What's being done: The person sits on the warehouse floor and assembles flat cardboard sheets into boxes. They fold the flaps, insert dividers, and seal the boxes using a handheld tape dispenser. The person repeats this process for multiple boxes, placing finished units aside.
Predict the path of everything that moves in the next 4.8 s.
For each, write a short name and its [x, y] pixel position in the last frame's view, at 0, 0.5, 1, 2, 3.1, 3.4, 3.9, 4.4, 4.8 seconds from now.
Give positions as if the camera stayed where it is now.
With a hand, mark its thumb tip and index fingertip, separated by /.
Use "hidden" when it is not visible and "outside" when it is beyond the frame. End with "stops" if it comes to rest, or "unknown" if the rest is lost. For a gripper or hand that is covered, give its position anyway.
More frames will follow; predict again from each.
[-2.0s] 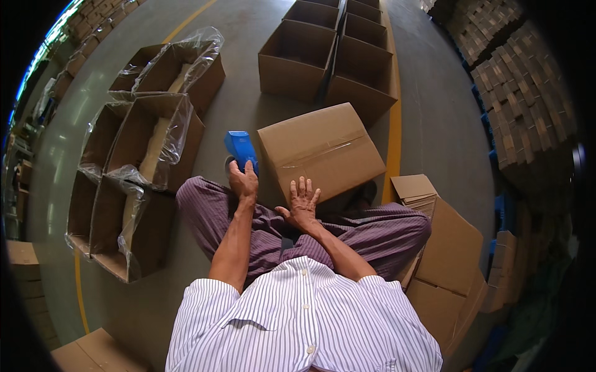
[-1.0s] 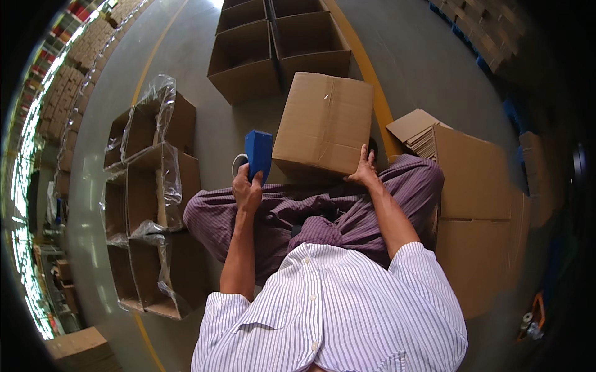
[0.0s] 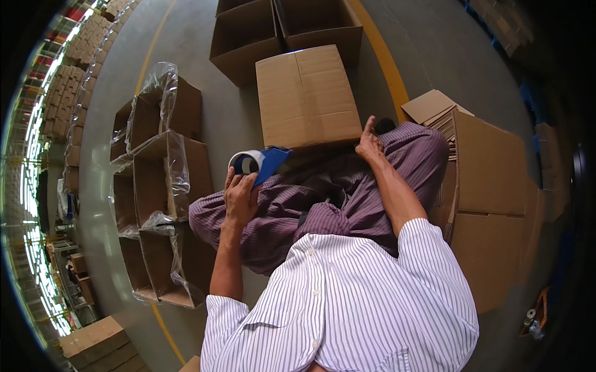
blue tape dispenser: [261, 165] [281, 159] [284, 167] [252, 162] [252, 158] [249, 159] [225, 164] [247, 162] [242, 151]
left hand: [257, 185]/[255, 175] [267, 176]/[276, 167] [271, 193]/[280, 181] [251, 166]/[238, 162] [255, 161]/[244, 157] [251, 162]/[239, 158] [230, 163]/[218, 162] [255, 154]/[242, 156] [244, 148]/[233, 152]
right hand: [359, 146]/[373, 117] [349, 190]/[350, 187] [319, 182]/[312, 164] [374, 134]/[377, 138] [340, 138]/[338, 147] stops

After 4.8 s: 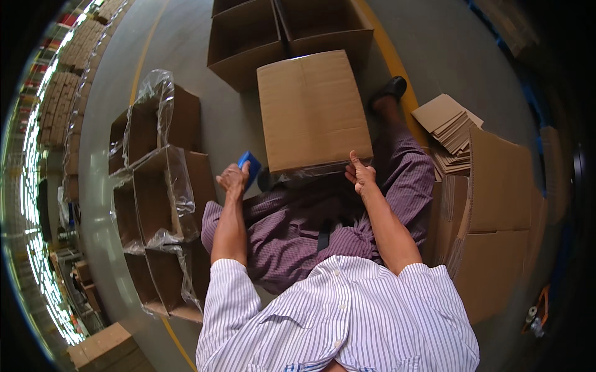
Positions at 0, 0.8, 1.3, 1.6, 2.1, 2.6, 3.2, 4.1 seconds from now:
blue tape dispenser: [248, 169] [290, 117] stops
left hand: [249, 164]/[238, 169] [246, 165]/[258, 161] [266, 158]/[281, 154] [271, 155]/[273, 154] [325, 150]/[322, 137] [326, 163]/[321, 142] [303, 168]/[298, 148] [300, 167]/[284, 167]
right hand: [350, 152]/[352, 160] [383, 159]/[384, 158] [389, 140]/[379, 140] [397, 136]/[389, 138] [344, 150]/[341, 144] [345, 161]/[340, 150] [363, 158]/[362, 143] [365, 153]/[372, 151]

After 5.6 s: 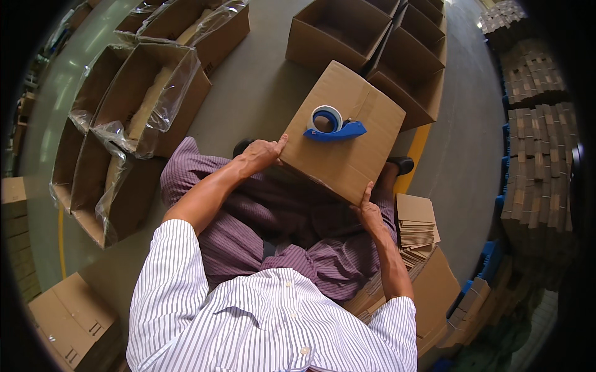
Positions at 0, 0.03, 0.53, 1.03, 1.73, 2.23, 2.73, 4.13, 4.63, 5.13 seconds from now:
blue tape dispenser: [332, 126] [332, 126] [332, 126] [332, 126] [332, 126] [332, 126] [301, 178] [268, 75] stops
taped brown cardboard box: [342, 134] [342, 134] [343, 136] [322, 166] [313, 175] [316, 170] stops
left hand: [279, 159]/[286, 134] [278, 160]/[285, 135] [289, 168]/[276, 132] [264, 199]/[249, 178] [278, 94]/[291, 105] [300, 131]/[299, 127] [276, 189]/[294, 179] [272, 72]/[260, 62] [277, 77]/[264, 67] [278, 77]/[259, 67]
right hand: [352, 208]/[374, 182] [353, 208]/[374, 182] [341, 202]/[374, 192] [322, 235]/[339, 232] [391, 177]/[381, 174] [356, 195]/[369, 191] [323, 191]/[319, 178] [393, 150]/[393, 153] [381, 150]/[381, 152] [372, 140]/[383, 149]

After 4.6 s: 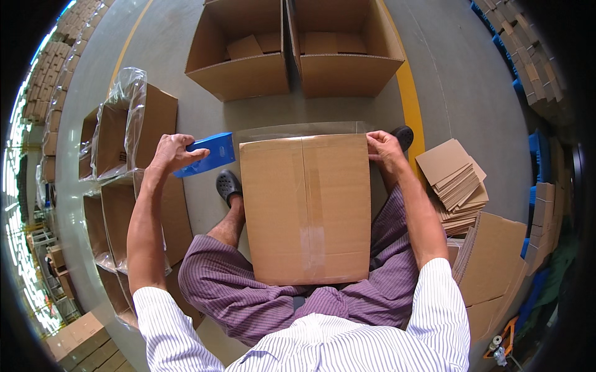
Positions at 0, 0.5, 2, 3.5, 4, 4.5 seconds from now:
blue tape dispenser: [206, 154] [201, 154] [203, 168] [316, 244] stops
left hand: [206, 153]/[192, 148] [206, 153]/[188, 152] [208, 173]/[198, 177] [257, 147]/[235, 142] [311, 162]/[305, 139] [313, 147]/[304, 129]
right hand: [367, 135]/[368, 136] [348, 135]/[369, 133] [351, 139]/[368, 129] [343, 144]/[361, 137] [314, 152]/[307, 137] [313, 147]/[308, 130]

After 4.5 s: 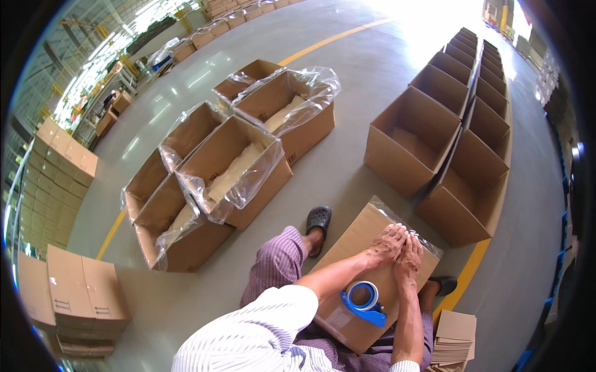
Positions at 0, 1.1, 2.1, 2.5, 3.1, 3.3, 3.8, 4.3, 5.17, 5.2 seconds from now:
blue tape dispenser: [363, 302] [363, 302] [363, 302] [363, 302] [363, 302] [363, 302] [364, 303] [364, 296] [244, 215] [244, 214]
taped brown cardboard box: [372, 277] [372, 277] [372, 277] [366, 281] [358, 292] [362, 288] [358, 287] [358, 284] [340, 254] [338, 253]
left hand: [401, 247]/[406, 232] [377, 210]/[368, 192] [379, 204]/[378, 203] [367, 211]/[368, 212] [346, 249]/[341, 237] [354, 283]/[358, 255] [346, 301]/[360, 292] [347, 295]/[352, 293] [250, 225]/[248, 218] [252, 224]/[250, 218]
right hand: [402, 247]/[409, 235] [435, 258]/[431, 266] [438, 256]/[425, 260] [433, 271]/[425, 268] [407, 307]/[394, 299] [406, 308]/[393, 300] [404, 309]/[388, 301] [399, 306]/[385, 298] [377, 280]/[374, 287] [377, 281]/[374, 287]

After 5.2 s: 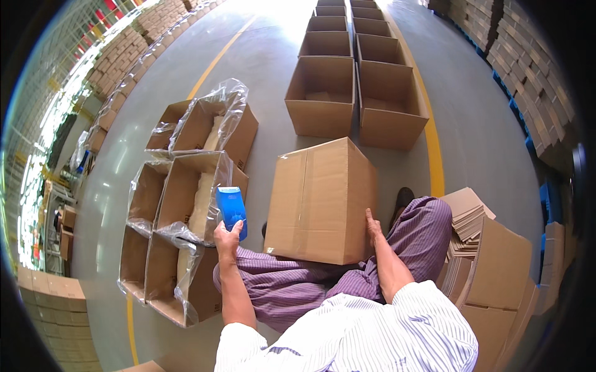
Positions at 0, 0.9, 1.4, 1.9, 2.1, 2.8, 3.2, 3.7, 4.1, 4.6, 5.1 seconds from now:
blue tape dispenser: [232, 211] [233, 196] [235, 194] [236, 199] [238, 199] [241, 197] [239, 196] [252, 187] [239, 194] [235, 196] [235, 197]
taped brown cardboard box: [320, 201] [309, 187] [337, 190] [348, 181] [348, 183] [352, 188] [379, 193] [385, 193] [340, 183] [321, 162] [318, 165]
left hand: [242, 220]/[237, 218] [244, 208]/[237, 208] [248, 203]/[242, 203] [249, 207]/[242, 206] [251, 208]/[244, 206] [260, 205]/[249, 203] [260, 205]/[250, 203] [272, 199]/[263, 197] [256, 203]/[248, 202] stops
right hand: [366, 208]/[369, 219] [350, 206]/[345, 208] [352, 200]/[350, 199] [345, 240]/[349, 230] [355, 241]/[359, 234] [380, 225]/[383, 237] [405, 241]/[408, 242] [412, 242]/[416, 243] [349, 228]/[346, 230] [365, 217]/[362, 194] [353, 206]/[361, 204]

